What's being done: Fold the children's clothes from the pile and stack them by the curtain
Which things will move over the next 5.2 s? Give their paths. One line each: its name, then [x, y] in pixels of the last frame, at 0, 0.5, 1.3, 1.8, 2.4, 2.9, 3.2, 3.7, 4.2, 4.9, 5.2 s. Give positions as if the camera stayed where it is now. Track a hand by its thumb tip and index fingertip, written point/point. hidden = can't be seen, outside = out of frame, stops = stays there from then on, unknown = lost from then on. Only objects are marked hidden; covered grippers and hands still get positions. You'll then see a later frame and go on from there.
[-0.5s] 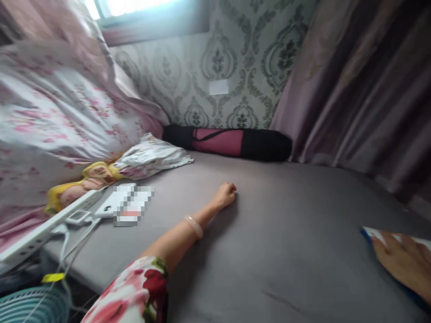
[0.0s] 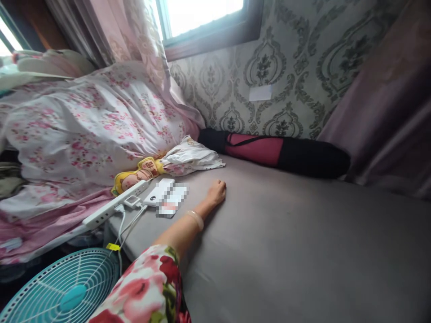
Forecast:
white baby shirt with bear pocket: [194, 156] [194, 156] [194, 156] [195, 157] [210, 152] [240, 162] [249, 172] [266, 190] [291, 220] [290, 229] [287, 226]
left hand: [223, 188]/[226, 188] [224, 188]/[226, 188] [183, 165]/[186, 163] [186, 150]/[181, 154] [216, 134]/[215, 138] [248, 137]/[246, 138] unknown

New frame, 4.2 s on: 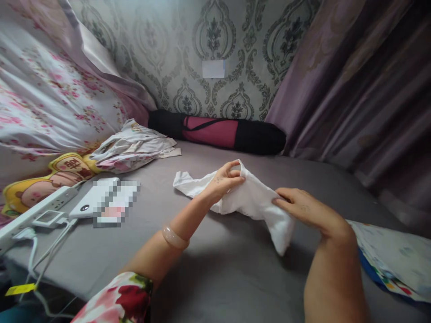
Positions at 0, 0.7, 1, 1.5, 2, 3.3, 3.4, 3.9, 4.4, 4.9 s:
white baby shirt with bear pocket: [244, 195] [243, 202] [241, 200] [241, 202] [240, 199] [237, 192] [238, 188] [240, 209] [246, 181] [243, 179]
left hand: [247, 179]/[242, 164] [250, 176]/[250, 166] [224, 174]/[228, 173] [229, 190]/[231, 186] [223, 177]/[223, 180] [214, 167]/[210, 169] [214, 163]/[209, 164] [225, 149]/[214, 150] [222, 142]/[210, 143] [228, 131]/[220, 134]
right hand: [272, 197]/[270, 202] [258, 188]/[251, 187] [260, 187]/[252, 186] [259, 186]/[250, 187] [261, 185]/[256, 182] [261, 174]/[257, 178] [266, 171]/[260, 174] [286, 154]/[278, 156] [300, 153]/[286, 158] [288, 139]/[279, 145]

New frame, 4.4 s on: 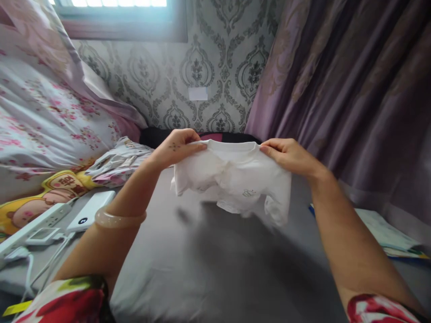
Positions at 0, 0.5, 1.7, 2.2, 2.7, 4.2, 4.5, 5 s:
white baby shirt with bear pocket: [231, 177] [230, 178] [228, 178] [230, 184] [232, 167] [225, 250] [223, 238] [222, 213]
left hand: [211, 148]/[203, 150] [215, 141]/[209, 144] [210, 145]/[206, 148] [206, 152]/[199, 156] [212, 139]/[209, 142] [206, 191]/[205, 195] [207, 188]/[207, 190] [210, 174]/[208, 176]
right hand: [259, 151]/[255, 157] [254, 144]/[251, 149] [257, 156]/[253, 161] [264, 165]/[256, 171] [256, 143]/[254, 146] [245, 195]/[245, 199] [241, 192]/[242, 195] [237, 179]/[239, 181]

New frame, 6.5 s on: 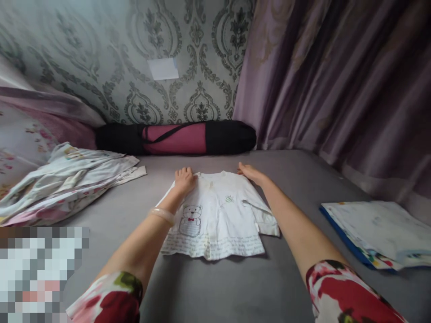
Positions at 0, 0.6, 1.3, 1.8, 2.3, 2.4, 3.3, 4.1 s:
left hand: [196, 176]/[192, 173] [235, 200]/[238, 195] [240, 204]/[242, 196] [236, 199]/[239, 192] [237, 185]/[235, 178] [237, 185]/[236, 178] [241, 184]/[243, 180] [243, 184]/[243, 179]
right hand: [239, 164]/[236, 173] [264, 217]/[262, 204] [295, 206]/[284, 201] [282, 195]/[282, 193] [296, 190]/[294, 184] [302, 190]/[299, 186] [294, 193]/[297, 195] [291, 189]/[292, 191]

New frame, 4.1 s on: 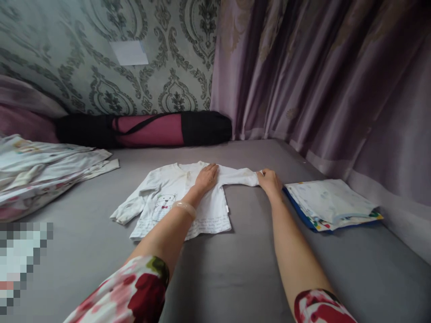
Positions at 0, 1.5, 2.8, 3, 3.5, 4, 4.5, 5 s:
white baby shirt with bear pocket: [183, 199] [188, 200] [192, 198] [193, 199] [190, 198] [190, 198] [192, 198] [196, 197]
left hand: [218, 171]/[219, 166] [223, 173]/[218, 164] [130, 197]/[131, 201] [131, 198]/[129, 203] [131, 202]/[123, 207] [125, 202]/[115, 212] [98, 183]/[100, 183] [106, 183]/[102, 182]
right hand: [260, 173]/[261, 175] [248, 174]/[251, 170] [197, 170]/[202, 163] [195, 170]/[200, 163] [162, 175]/[169, 168] [162, 174]/[169, 167] [160, 175]/[166, 166] [159, 177]/[163, 168]

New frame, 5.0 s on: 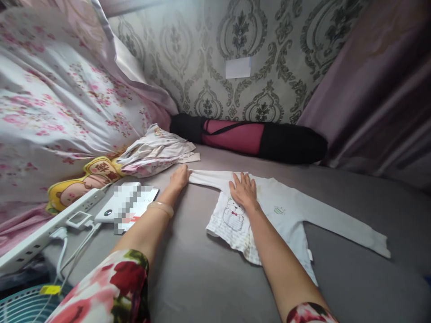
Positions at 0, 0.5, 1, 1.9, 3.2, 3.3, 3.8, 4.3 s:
left hand: [191, 172]/[188, 170] [188, 173]/[185, 177] [194, 175]/[188, 176] [185, 170]/[182, 171] [208, 175]/[206, 169] [205, 173]/[204, 168] [204, 177]/[202, 177] [213, 209]/[212, 212]

